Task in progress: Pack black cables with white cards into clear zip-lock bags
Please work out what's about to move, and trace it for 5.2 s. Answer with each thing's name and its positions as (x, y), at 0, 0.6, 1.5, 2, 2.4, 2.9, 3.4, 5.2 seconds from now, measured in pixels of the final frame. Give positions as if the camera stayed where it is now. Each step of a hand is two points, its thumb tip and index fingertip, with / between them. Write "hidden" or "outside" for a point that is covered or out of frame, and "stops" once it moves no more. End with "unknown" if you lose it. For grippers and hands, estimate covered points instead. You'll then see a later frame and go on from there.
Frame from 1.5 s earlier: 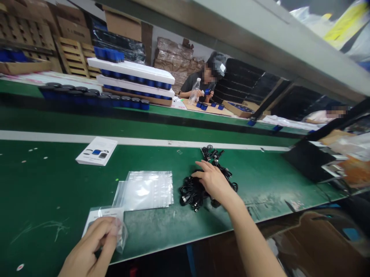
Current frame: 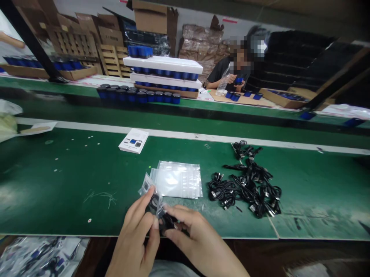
clear zip-lock bag with a white card inside: (153, 197) (159, 201) (156, 228) (164, 232) (162, 232) (163, 238) (156, 235) outside
coiled black cable: (167, 222) (160, 206) (158, 228) (165, 233) (164, 234) (164, 240) (156, 237) outside
left hand: (153, 223)/(157, 233) (158, 229)/(163, 240) (154, 213)/(156, 220) (149, 218)/(152, 227) (152, 217)/(154, 225) (155, 215)/(156, 227) (147, 217)/(151, 219) (70, 264)/(79, 270)
right hand: (167, 233)/(154, 221) (172, 213)/(171, 216) (172, 215)/(171, 225) (177, 212)/(177, 225) (175, 211)/(173, 224) (172, 212)/(171, 224) (165, 216)/(160, 217) unknown

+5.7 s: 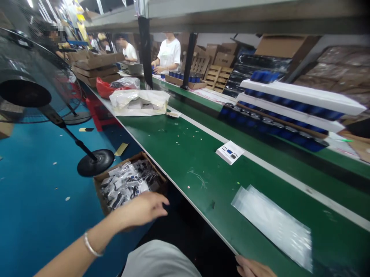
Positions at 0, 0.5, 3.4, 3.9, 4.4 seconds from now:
small bunch of white printed cards: (230, 152) (230, 152) hidden (238, 151) (261, 184)
left hand: (166, 211)/(169, 205) (236, 266)/(240, 274) unknown

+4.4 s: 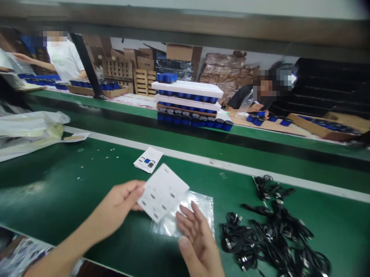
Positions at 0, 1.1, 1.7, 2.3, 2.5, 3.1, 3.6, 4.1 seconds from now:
small bunch of white printed cards: (163, 192) (159, 245) (164, 252) (164, 254) (166, 251) (157, 249) (158, 263) (162, 264)
left hand: (146, 186)/(154, 189) (134, 234)/(144, 203) (155, 233)/(158, 236) (146, 238)/(156, 241) (147, 234)/(158, 241) (164, 238)/(151, 199) (165, 218)/(170, 209) outside/(184, 242)
right hand: (185, 234)/(192, 205) (170, 259)/(172, 272) (172, 261)/(180, 234) (174, 258)/(167, 259) (178, 255)/(170, 257) (172, 247)/(166, 237) (176, 266)/(180, 243) (179, 257)/(172, 266)

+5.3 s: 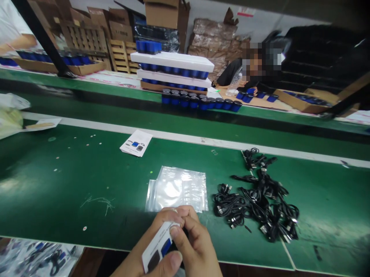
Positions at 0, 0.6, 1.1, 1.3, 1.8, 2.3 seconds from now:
small bunch of white printed cards: (160, 245) (159, 232) (163, 236) (163, 235) (163, 227) (163, 227)
left hand: (175, 242)/(181, 217) (161, 214)/(161, 201) unknown
right hand: (172, 224)/(168, 236) (185, 225)/(189, 217) (176, 225)/(164, 249) (175, 221)/(167, 251) (172, 227)/(159, 261) (165, 237)/(153, 247)

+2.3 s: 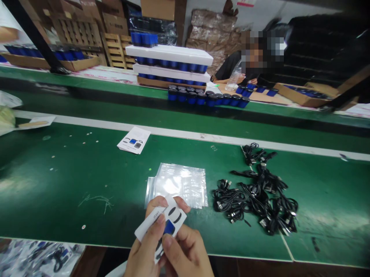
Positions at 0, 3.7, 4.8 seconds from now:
small bunch of white printed cards: (162, 225) (171, 237) (191, 148)
right hand: (164, 235)/(152, 244) (176, 241)/(173, 257) (191, 148)/(192, 147)

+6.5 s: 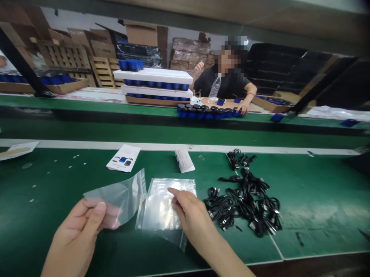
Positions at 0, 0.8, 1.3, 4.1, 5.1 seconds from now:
clear zip-lock bag: (117, 200) (141, 219) (135, 223) (133, 198) (136, 209)
left hand: (110, 204)/(105, 207) (124, 227)/(116, 219) (146, 239)/(151, 233) (125, 217)/(128, 231) (139, 227)/(144, 238)
right hand: (178, 203)/(166, 190) (154, 233)/(162, 211) (144, 245)/(142, 225) (160, 252)/(154, 258) (170, 246)/(163, 248)

